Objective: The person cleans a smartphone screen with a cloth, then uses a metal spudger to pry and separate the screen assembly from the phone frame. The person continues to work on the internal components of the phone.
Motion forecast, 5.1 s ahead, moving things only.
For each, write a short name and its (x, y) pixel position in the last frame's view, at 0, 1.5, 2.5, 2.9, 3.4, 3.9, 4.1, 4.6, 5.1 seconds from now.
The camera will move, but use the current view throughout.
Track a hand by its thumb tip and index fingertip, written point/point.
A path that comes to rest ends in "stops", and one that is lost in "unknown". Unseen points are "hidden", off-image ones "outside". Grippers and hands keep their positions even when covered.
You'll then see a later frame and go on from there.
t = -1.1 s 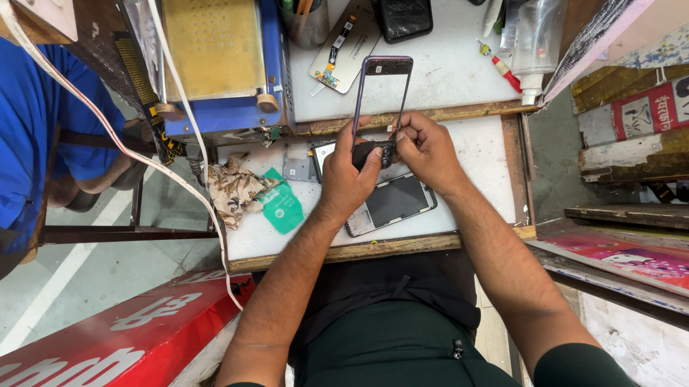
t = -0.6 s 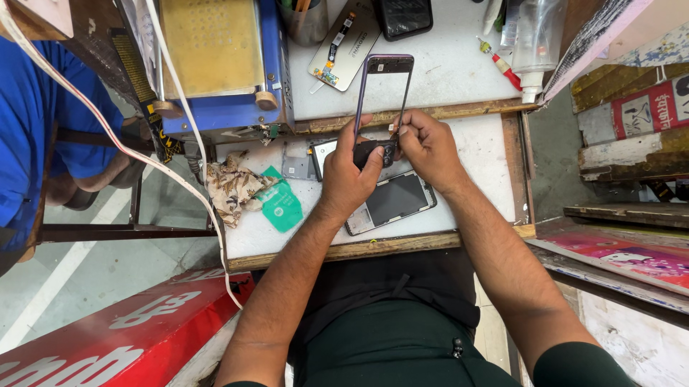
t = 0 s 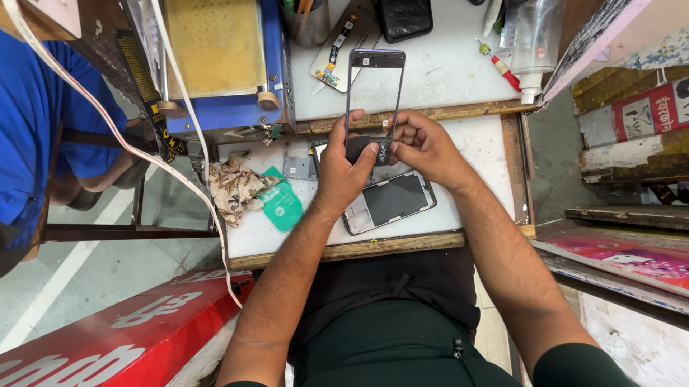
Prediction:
hollow purple phone frame: (372, 108) (358, 103) (360, 103) (359, 102) (362, 104) (370, 107) (369, 107) (368, 107) (391, 116)
left hand: (375, 147)/(361, 113) (366, 141)/(351, 109) (367, 141)/(353, 111) (366, 141)/(351, 110) (368, 143)/(351, 112) (371, 146)/(355, 114) (371, 146)/(355, 114) (373, 147)/(362, 113) (382, 159)/(375, 119)
right hand: (393, 145)/(387, 128) (388, 149)/(378, 130) (387, 151)/(378, 132) (387, 160)/(377, 133) (387, 157)/(376, 134) (393, 155)/(381, 142) (391, 155)/(380, 141) (399, 135)/(389, 111) (419, 123)/(438, 69)

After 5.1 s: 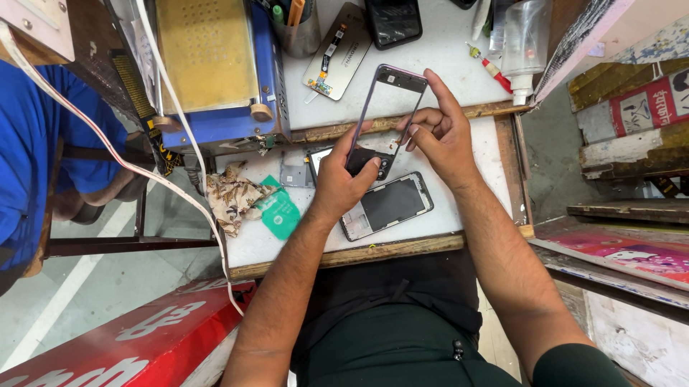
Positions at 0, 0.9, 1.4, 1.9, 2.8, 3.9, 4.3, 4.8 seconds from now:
hollow purple phone frame: (385, 121) (392, 124) (394, 125) (386, 114) (403, 99) (329, 131) (279, 183) (266, 185)
left hand: (378, 164)/(369, 124) (378, 158)/(366, 123) (381, 160)/(370, 124) (360, 144)/(346, 116) (355, 141)/(351, 116) (294, 178)/(292, 166) (255, 224)/(247, 216) (258, 230)/(253, 230)
right hand: (414, 127)/(430, 73) (427, 115)/(433, 85) (438, 101)/(427, 87) (462, 91)/(450, 100) (384, 146)/(393, 99) (408, 127)/(400, 127) (419, 119)/(411, 129) (410, 221)/(392, 174)

